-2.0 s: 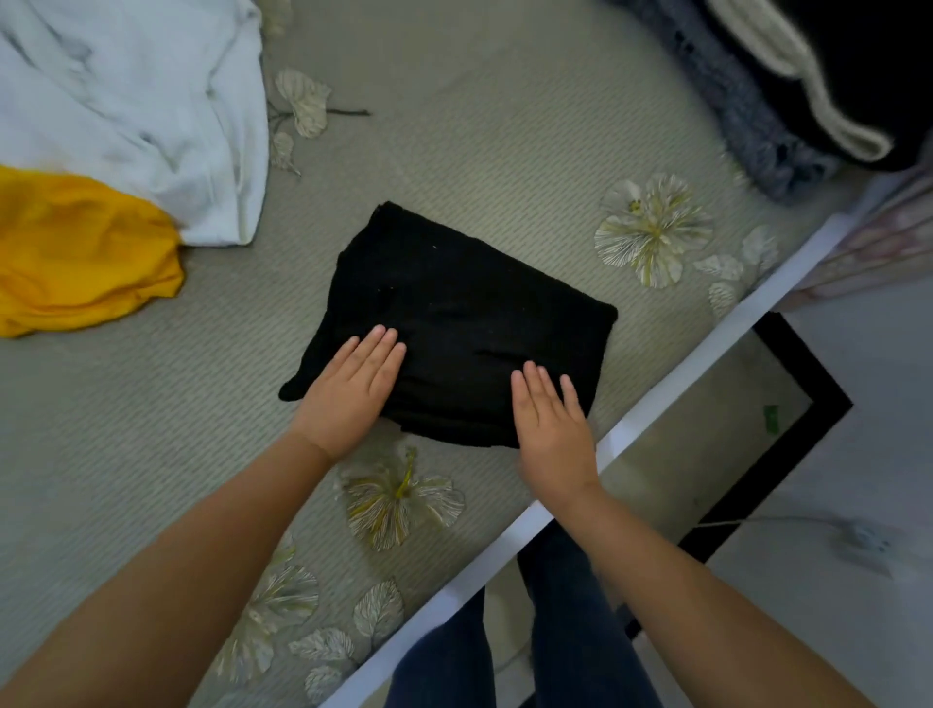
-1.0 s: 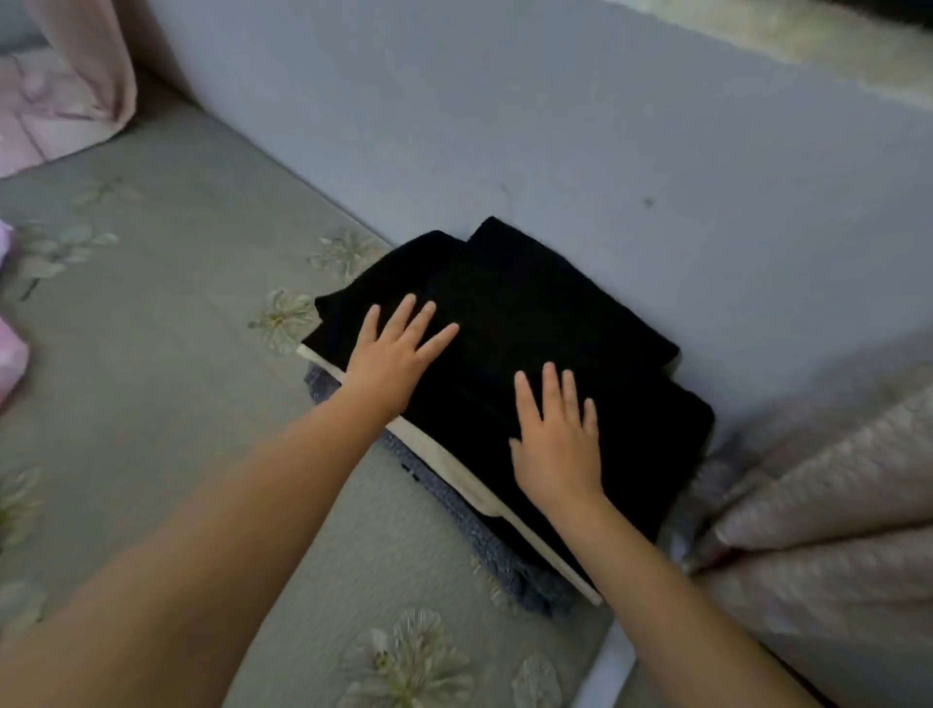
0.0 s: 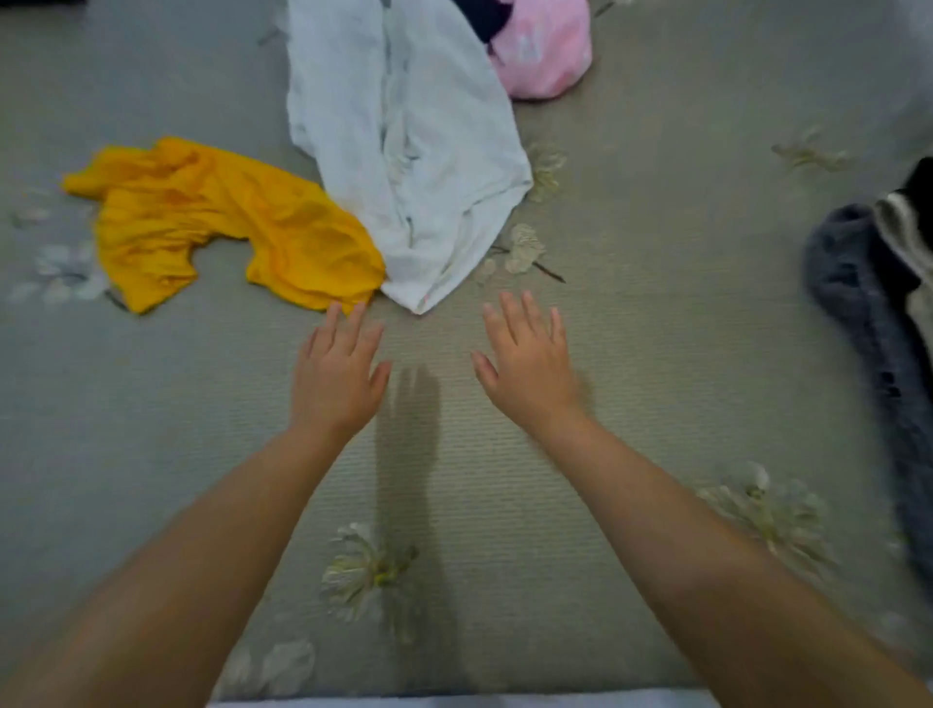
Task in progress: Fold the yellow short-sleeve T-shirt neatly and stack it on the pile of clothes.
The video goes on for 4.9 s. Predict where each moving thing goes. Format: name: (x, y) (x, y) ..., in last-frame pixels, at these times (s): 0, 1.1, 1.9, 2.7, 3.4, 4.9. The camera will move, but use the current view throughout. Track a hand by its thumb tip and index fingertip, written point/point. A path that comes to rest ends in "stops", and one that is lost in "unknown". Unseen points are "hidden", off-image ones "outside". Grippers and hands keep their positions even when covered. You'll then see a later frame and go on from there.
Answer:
yellow short-sleeve T-shirt: (226, 212) (117, 225) (278, 481) hidden hidden (391, 379)
left hand: (385, 375)/(368, 358) (187, 406)/(184, 388) (356, 521)/(354, 508) unknown
right hand: (482, 375)/(495, 337) (268, 291)/(281, 294) (560, 527)/(544, 523) outside unknown

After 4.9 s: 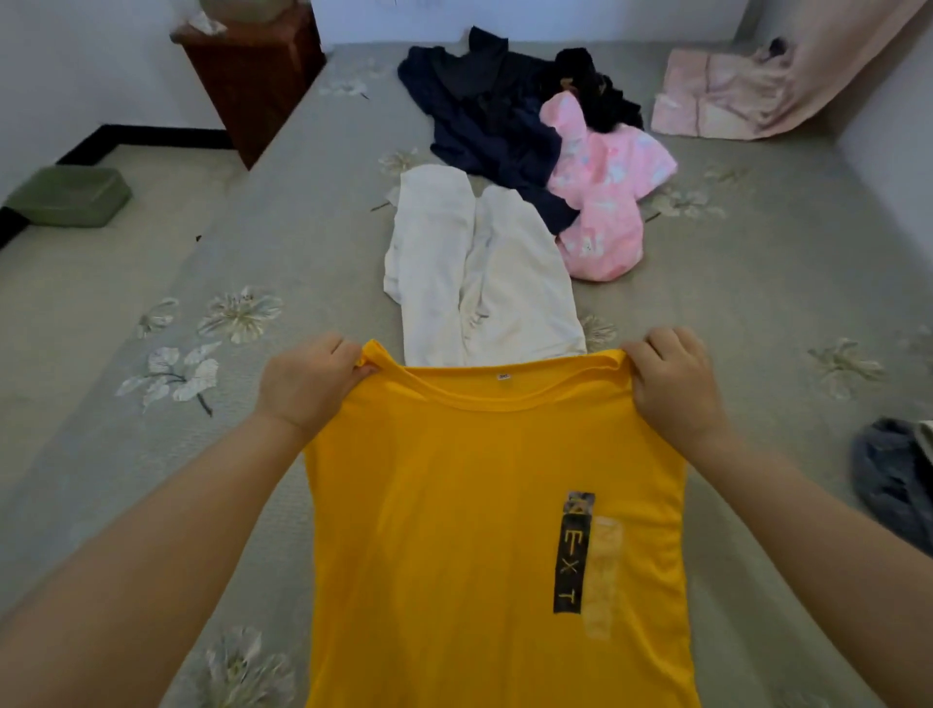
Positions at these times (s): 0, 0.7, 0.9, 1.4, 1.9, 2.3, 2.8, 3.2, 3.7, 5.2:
yellow short-sleeve T-shirt: (499, 584) (487, 507) (503, 526) (495, 507) (498, 500) (495, 510) (479, 478) (484, 498) (473, 495) (494, 479)
left hand: (376, 363)/(334, 375) (389, 389)/(375, 364) (350, 418)/(337, 417) (279, 379)/(270, 377) (324, 413)/(314, 409) (275, 425)/(255, 394) (311, 373)/(302, 376) (294, 402)/(285, 401) (327, 355)/(333, 351) (510, 448)/(494, 417)
right hand: (636, 359)/(628, 361) (500, 412)/(505, 393) (450, 433)/(453, 403) (404, 418)/(417, 394) (405, 417)/(416, 392) (405, 416)/(412, 388) (405, 417)/(412, 388) (406, 417)/(413, 388) (413, 405)/(421, 389) (683, 404)/(685, 398)

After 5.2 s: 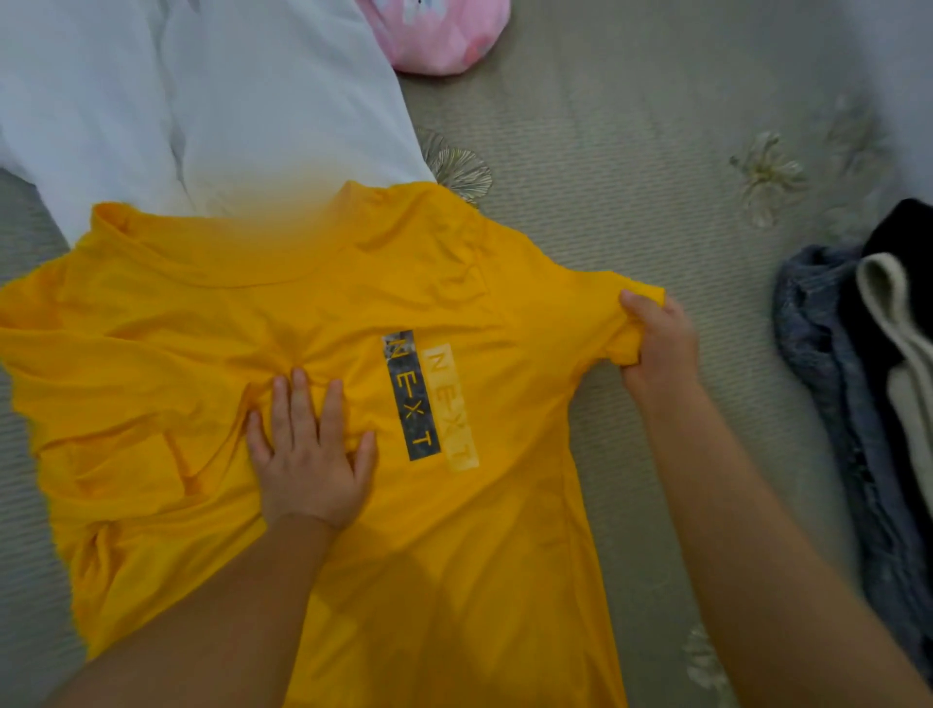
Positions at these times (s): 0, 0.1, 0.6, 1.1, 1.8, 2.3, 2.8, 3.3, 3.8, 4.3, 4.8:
yellow short-sleeve T-shirt: (343, 540) (340, 534) (337, 538) (336, 536) (327, 534) (324, 523) (326, 540) (326, 540) (345, 544) (354, 538) (354, 538)
left hand: (364, 427)/(325, 379) (365, 426)/(324, 377) (364, 411)/(323, 379) (366, 416)/(326, 379) (360, 410)/(322, 379) (358, 408)/(324, 381) (363, 418)/(324, 380) (361, 424)/(322, 380) (357, 410)/(323, 379) (358, 409)/(324, 377) (363, 415)/(325, 373)
right hand: (609, 296)/(615, 290) (606, 309)/(613, 308) (557, 336)/(563, 326) (419, 409)/(431, 381) (464, 273)/(480, 281) (436, 254)/(447, 256) (495, 422)/(490, 377) (519, 402)/(497, 371) (415, 321)/(413, 307) (378, 309)/(365, 277) (415, 421)/(415, 359)

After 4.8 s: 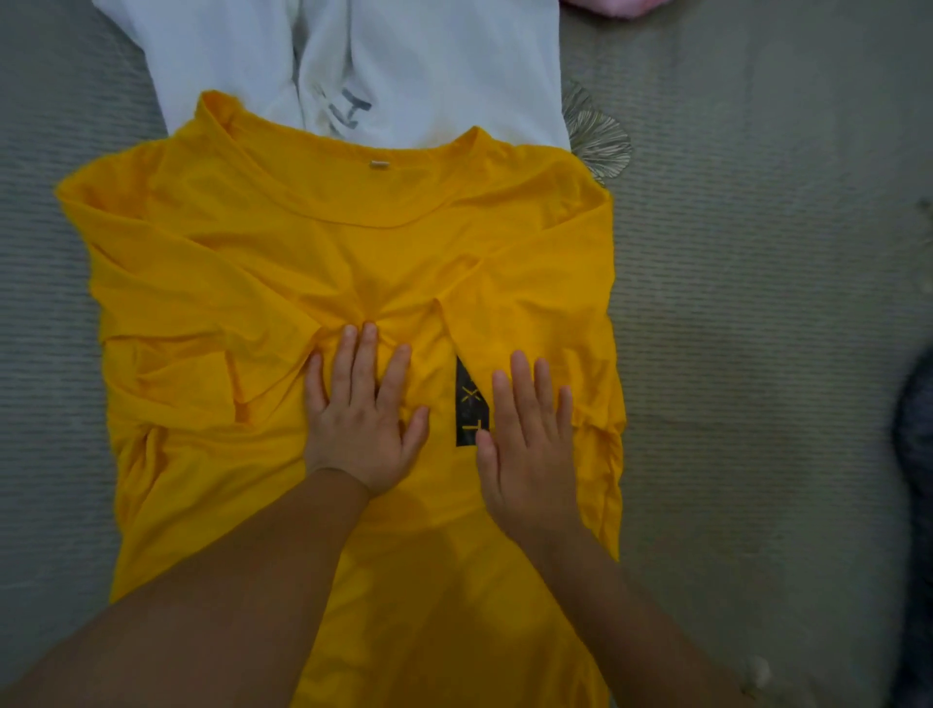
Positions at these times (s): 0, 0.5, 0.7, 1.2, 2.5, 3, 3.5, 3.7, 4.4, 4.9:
yellow short-sleeve T-shirt: (364, 496) (364, 496) (364, 496) (411, 517) (326, 488) (307, 489) (284, 479) (271, 483) (290, 501) (298, 496)
left hand: (424, 389)/(395, 334) (421, 402)/(393, 345) (419, 417)/(389, 346) (114, 558)/(98, 511) (124, 457)/(150, 436) (124, 463)/(136, 434) (125, 456)/(131, 442) (103, 465)/(105, 453) (111, 468)/(122, 438) (192, 472)/(192, 467)
right hand: (482, 417)/(499, 352) (449, 486)/(480, 438) (448, 491)/(482, 439) (406, 517)/(429, 482) (271, 318)/(286, 295) (103, 214)/(146, 146) (68, 110)/(74, 94) (99, 106)/(104, 95) (241, 365)/(292, 341) (290, 320)/(309, 311)

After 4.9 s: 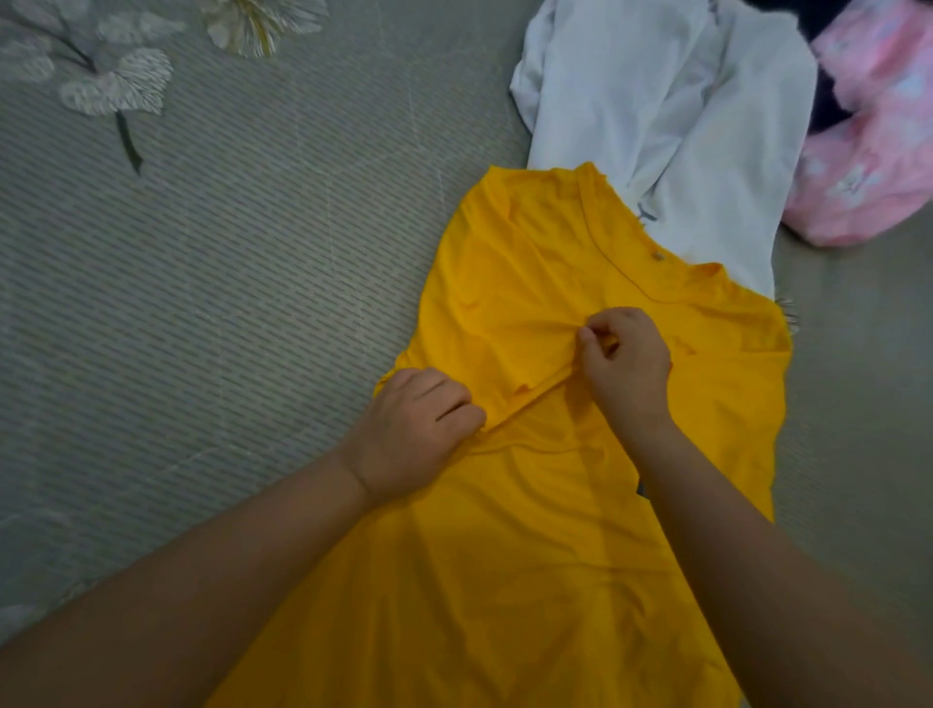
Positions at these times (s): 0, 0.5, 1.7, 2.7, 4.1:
yellow short-sleeve T-shirt: (539, 474) (532, 564) (559, 705) outside (620, 521)
left hand: (470, 414)/(478, 410) (450, 511)/(462, 470) outside outside (476, 231)/(449, 249)
right hand: (580, 333)/(581, 334) (585, 465)/(597, 423) outside outside (858, 456)/(840, 453)

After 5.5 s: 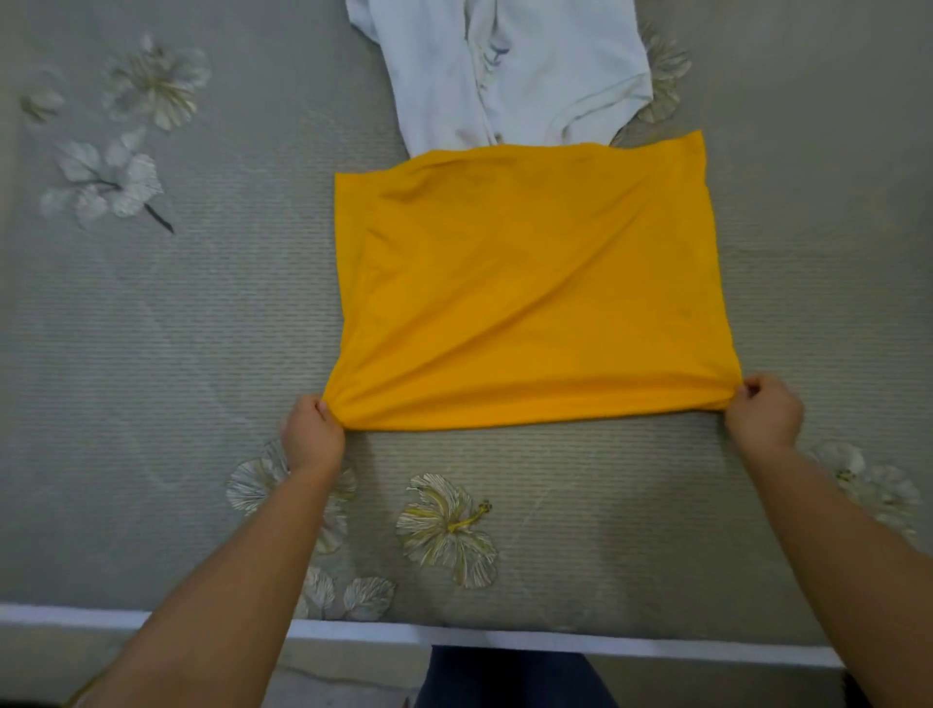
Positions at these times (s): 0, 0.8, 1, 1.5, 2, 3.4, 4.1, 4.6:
yellow short-sleeve T-shirt: (532, 285) (536, 290) (565, 297) (560, 311) (460, 294) (455, 291) outside outside
left hand: (313, 402)/(319, 411) (650, 265)/(680, 243) (698, 223)/(747, 208) (625, 191)/(634, 184) (401, 193)/(417, 169) (376, 275)/(407, 258) outside outside
right hand: (748, 391)/(748, 391) (697, 385)/(711, 389) (702, 384)/(710, 389) (696, 368)/(692, 364) (411, 379)/(392, 379) (467, 421)/(485, 382) outside outside

